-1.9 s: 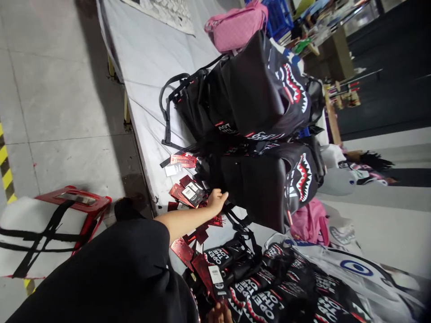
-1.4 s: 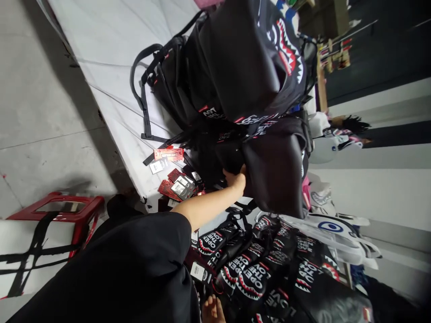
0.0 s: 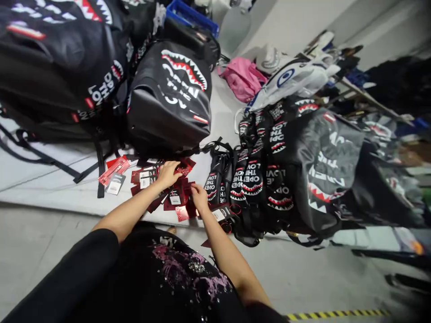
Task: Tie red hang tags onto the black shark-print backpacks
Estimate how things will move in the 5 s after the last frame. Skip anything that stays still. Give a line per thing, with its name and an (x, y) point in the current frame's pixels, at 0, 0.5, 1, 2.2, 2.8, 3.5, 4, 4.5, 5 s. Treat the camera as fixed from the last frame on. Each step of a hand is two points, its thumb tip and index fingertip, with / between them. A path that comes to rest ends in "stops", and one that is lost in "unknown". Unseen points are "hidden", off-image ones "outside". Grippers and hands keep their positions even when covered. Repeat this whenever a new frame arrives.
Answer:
red hang tag with barcode card: hidden hidden (187, 189) (238, 220) (252, 211) (247, 225) (236, 221) (241, 229) (239, 225)
left hand: (181, 174)/(181, 164) (181, 171)/(182, 169) (181, 164)/(180, 164) (254, 201)/(253, 204) (269, 203)/(262, 202) (258, 207)/(261, 211) (261, 209)/(265, 211) (259, 211)/(259, 213) (260, 210)/(259, 212)
right hand: (193, 188)/(190, 186) (183, 175)/(181, 175) (198, 189)/(195, 188) (260, 212)/(257, 205) (272, 217)/(270, 222) (274, 214)/(268, 216) (274, 208)/(265, 210) (268, 207)/(260, 208) (267, 207)/(259, 208)

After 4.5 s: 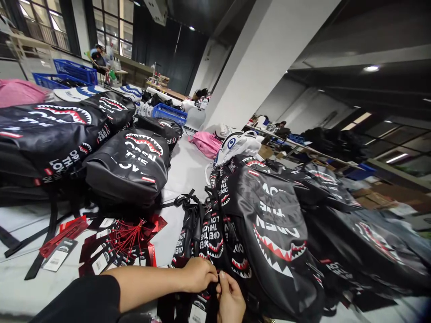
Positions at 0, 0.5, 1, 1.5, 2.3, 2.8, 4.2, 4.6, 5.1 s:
red hang tag with barcode card: (198, 311) (190, 304) (194, 303) (195, 303) (195, 302) (192, 304) (187, 306) (186, 308) (191, 291)
left hand: (216, 278)/(219, 281) (217, 275)/(219, 280) (219, 278)/(216, 281) (216, 277)/(213, 281) (214, 279)/(212, 283) (214, 282)/(213, 284) (209, 283)/(208, 284) (208, 279)/(207, 279) (174, 250)/(175, 243)
right hand: (221, 271)/(221, 273) (222, 271)/(219, 273) (224, 274)/(220, 276) (222, 277)/(218, 279) (221, 278)/(217, 281) (220, 281)/(215, 282) (211, 279)/(213, 282) (211, 277)/(214, 282) (205, 276)/(207, 292)

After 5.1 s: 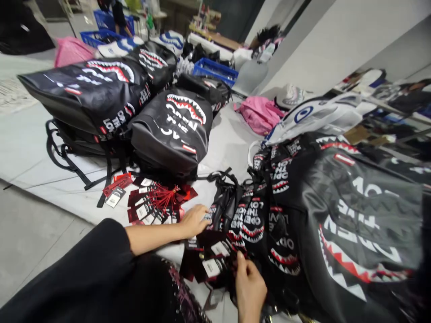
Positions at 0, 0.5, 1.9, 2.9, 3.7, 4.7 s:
red hang tag with barcode card: hidden hidden (179, 237) (265, 297) (280, 310) (283, 299)
left hand: (207, 222)/(209, 216) (178, 191)/(178, 189) (194, 209)/(198, 207) (276, 277)/(280, 282) (291, 292)/(286, 295) (285, 278)/(294, 276)
right hand: (239, 255)/(237, 267) (182, 197)/(177, 192) (197, 215)/(191, 217) (301, 311)/(294, 294) outside/(303, 309) (284, 313)/(280, 315)

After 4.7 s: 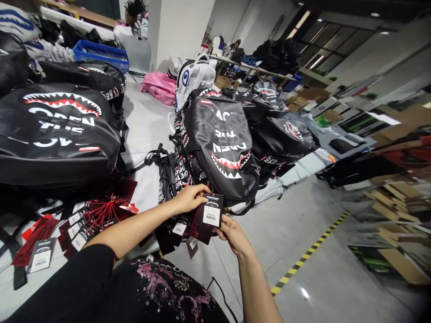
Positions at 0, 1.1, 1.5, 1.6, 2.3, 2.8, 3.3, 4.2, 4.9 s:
red hang tag with barcode card: (211, 213) (204, 219) (203, 218) (204, 219) (203, 222) (201, 224) (199, 226) (199, 228) (197, 223)
left hand: (206, 200)/(210, 194) (209, 207)/(213, 207) (209, 205)/(211, 207) (209, 206)/(211, 208) (207, 208)/(206, 209) (207, 207)/(205, 209) (204, 209)/(205, 208) (204, 211)/(204, 210) (202, 209)/(202, 211)
right hand: (213, 220)/(215, 223) (216, 204)/(217, 206) (217, 202)/(217, 206) (216, 202)/(216, 206) (212, 205)/(213, 207) (212, 205)/(212, 207) (208, 207)/(209, 207) (208, 209)/(209, 211) (207, 208)/(206, 209)

